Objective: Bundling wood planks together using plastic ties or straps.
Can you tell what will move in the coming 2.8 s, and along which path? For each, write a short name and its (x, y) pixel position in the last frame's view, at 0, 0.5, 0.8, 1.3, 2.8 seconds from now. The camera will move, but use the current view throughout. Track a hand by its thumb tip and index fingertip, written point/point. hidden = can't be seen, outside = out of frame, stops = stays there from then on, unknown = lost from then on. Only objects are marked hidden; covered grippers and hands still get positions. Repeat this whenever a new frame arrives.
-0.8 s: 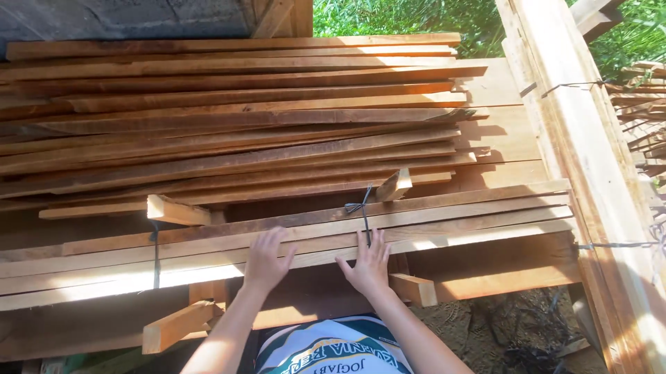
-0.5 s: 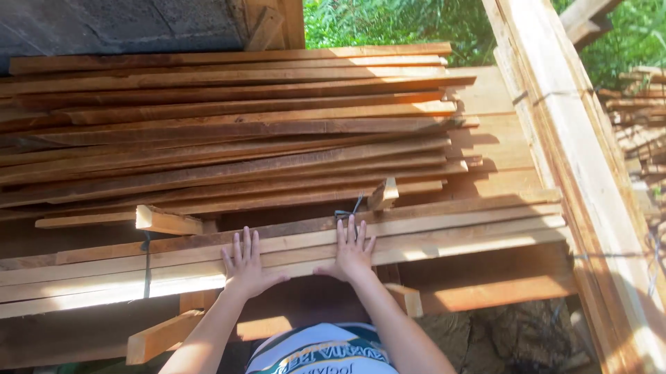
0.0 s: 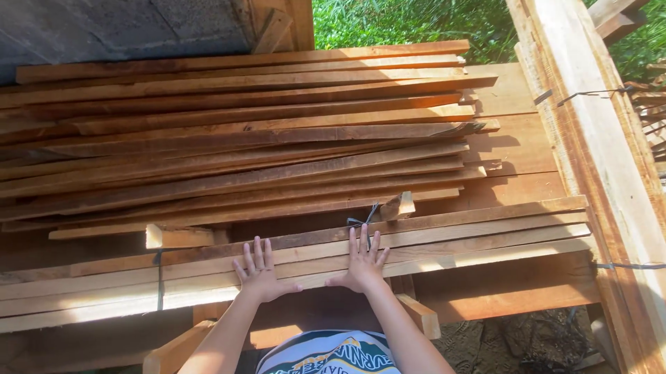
strapped bundle of wood planks: (286, 262) (286, 262) (280, 271) (279, 275) (275, 286)
left hand: (299, 288)/(266, 240) (288, 287)/(241, 285) (221, 290)/(236, 296) (231, 290)/(246, 294) (174, 337)/(199, 315)
right hand: (328, 284)/(353, 230) (314, 261)/(332, 224) (310, 271)/(331, 239) (313, 253)/(327, 235) (337, 260)/(353, 231)

